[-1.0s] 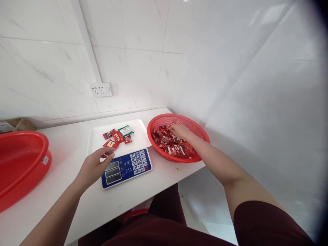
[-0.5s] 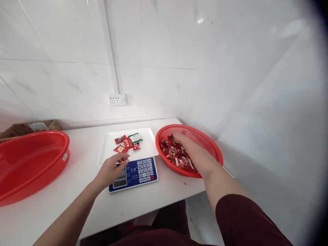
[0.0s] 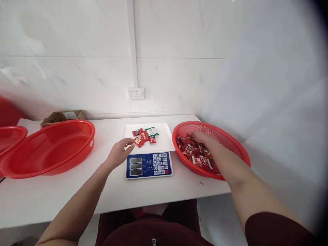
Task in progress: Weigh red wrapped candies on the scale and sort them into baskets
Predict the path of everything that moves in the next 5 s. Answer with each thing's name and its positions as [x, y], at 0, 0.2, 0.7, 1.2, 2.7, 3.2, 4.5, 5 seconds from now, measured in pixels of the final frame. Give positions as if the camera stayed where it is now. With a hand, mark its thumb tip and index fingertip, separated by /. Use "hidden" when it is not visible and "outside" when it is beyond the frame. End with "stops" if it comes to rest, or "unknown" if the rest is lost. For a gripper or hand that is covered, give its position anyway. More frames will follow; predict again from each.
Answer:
small orange candy: hidden hidden hidden hidden hidden [158, 138] [158, 138] [154, 147]
left hand: [134, 145]/[135, 143] [133, 147]/[133, 145] [141, 149]/[140, 147] [130, 151]/[129, 148] [137, 156]/[137, 153] [135, 150]/[136, 148] [127, 148]/[123, 139] [151, 147]/[157, 146]

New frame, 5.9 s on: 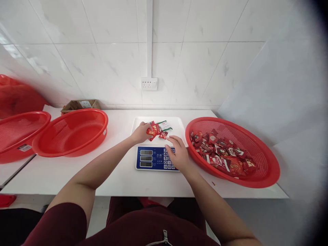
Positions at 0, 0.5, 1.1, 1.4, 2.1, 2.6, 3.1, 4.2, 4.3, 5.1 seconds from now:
red candy packet with yellow print: [151, 135] [152, 140] [115, 142] [93, 143] stops
red candy packet with pale lettering: [155, 129] [155, 129] [155, 129] [155, 129] [155, 129] hidden hidden [155, 133] [154, 133] [103, 150]
small red candy: [163, 135] [163, 135] [163, 135] [163, 135] [163, 135] [161, 132] [157, 134] [112, 142] stops
small orange candy: [149, 131] [153, 133] [162, 133] [161, 134] [115, 141] [80, 146] stops
red plastic basket: [72, 132] [72, 132] [70, 133] [82, 135] [89, 138] stops
left hand: [152, 136]/[152, 132] [156, 137]/[157, 133] [102, 122]/[100, 120] [116, 135]/[114, 133] [110, 123]/[95, 109] [160, 139]/[163, 133] [157, 136]/[160, 132] [152, 129]/[156, 128] [152, 127]/[155, 127] [109, 130]/[109, 126]
right hand: [167, 145]/[165, 138] [156, 134]/[156, 129] [162, 131]/[163, 127] [161, 133]/[163, 130] [135, 131]/[134, 121] [166, 136]/[160, 130] [158, 131]/[155, 126] [157, 130]/[153, 128] [157, 130]/[156, 131] [165, 132]/[166, 125]

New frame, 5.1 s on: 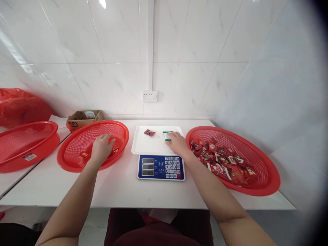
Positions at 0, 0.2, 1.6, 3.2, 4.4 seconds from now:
red candy packet with pale lettering: [107, 158] [96, 162] stops
green and white packet: [168, 136] [168, 136] [160, 137] [111, 151] [111, 151]
left hand: [113, 138]/[113, 135] [137, 139]/[138, 134] [136, 139]/[137, 133] [164, 152]/[165, 148] [162, 153]/[164, 150]

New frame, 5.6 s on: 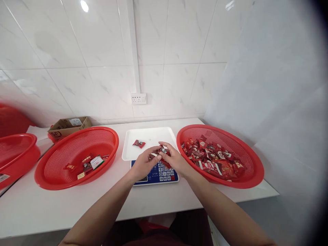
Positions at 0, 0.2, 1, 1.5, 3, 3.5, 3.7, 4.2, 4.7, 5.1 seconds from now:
red and black candy: [163, 150] [160, 156] [145, 132] stops
red and white candy: [167, 163] [165, 162] [165, 162] [162, 154] [165, 143] stops
small orange candy: hidden hidden hidden hidden hidden hidden hidden hidden [176, 134] [139, 136]
small orange candy: hidden hidden hidden hidden hidden hidden hidden hidden [178, 136] [158, 139]
left hand: [161, 155]/[162, 148] [157, 153]/[157, 154] [153, 149]/[153, 145] [163, 157]/[162, 150] [148, 160]/[147, 156] [148, 160]/[148, 157] [150, 162]/[150, 159] [147, 158]/[145, 157] [155, 155]/[156, 153] [143, 161]/[144, 158]
right hand: [159, 151]/[158, 142] [157, 161]/[155, 148] [163, 157]/[162, 145] [164, 153]/[163, 141] unknown

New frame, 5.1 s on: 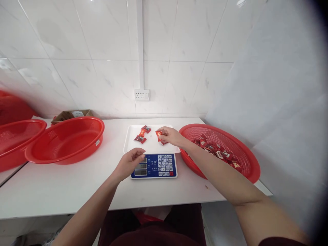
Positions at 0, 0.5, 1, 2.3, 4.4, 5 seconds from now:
small orange candy: [159, 135] [182, 133] [164, 142] [152, 140] stops
large red snack packet: hidden hidden hidden [224, 165] hidden [194, 141]
left hand: [145, 155]/[145, 153] [145, 157]/[146, 155] [161, 175]/[165, 174] [153, 175]/[154, 172] [156, 175]/[161, 172] [159, 176]/[162, 172]
right hand: [158, 137]/[156, 132] [182, 133]/[179, 130] [165, 140]/[163, 139] [207, 150]/[200, 143] unknown

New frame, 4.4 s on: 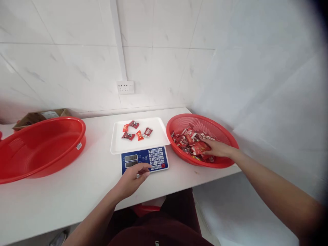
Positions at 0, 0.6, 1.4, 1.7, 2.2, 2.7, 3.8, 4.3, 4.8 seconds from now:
red and black candy: [128, 136] [128, 136] [128, 136] [128, 136] [128, 136] [128, 136] [128, 136] [130, 138] [110, 134]
large red snack packet: hidden [183, 133] [140, 130] stops
left hand: [148, 172]/[152, 168] [150, 172]/[154, 168] [137, 123]/[135, 120] [143, 127]/[141, 126] [116, 144]/[117, 142] [115, 166]/[113, 159] [98, 160]/[94, 152] [126, 143]/[131, 137] [110, 138]/[111, 135]

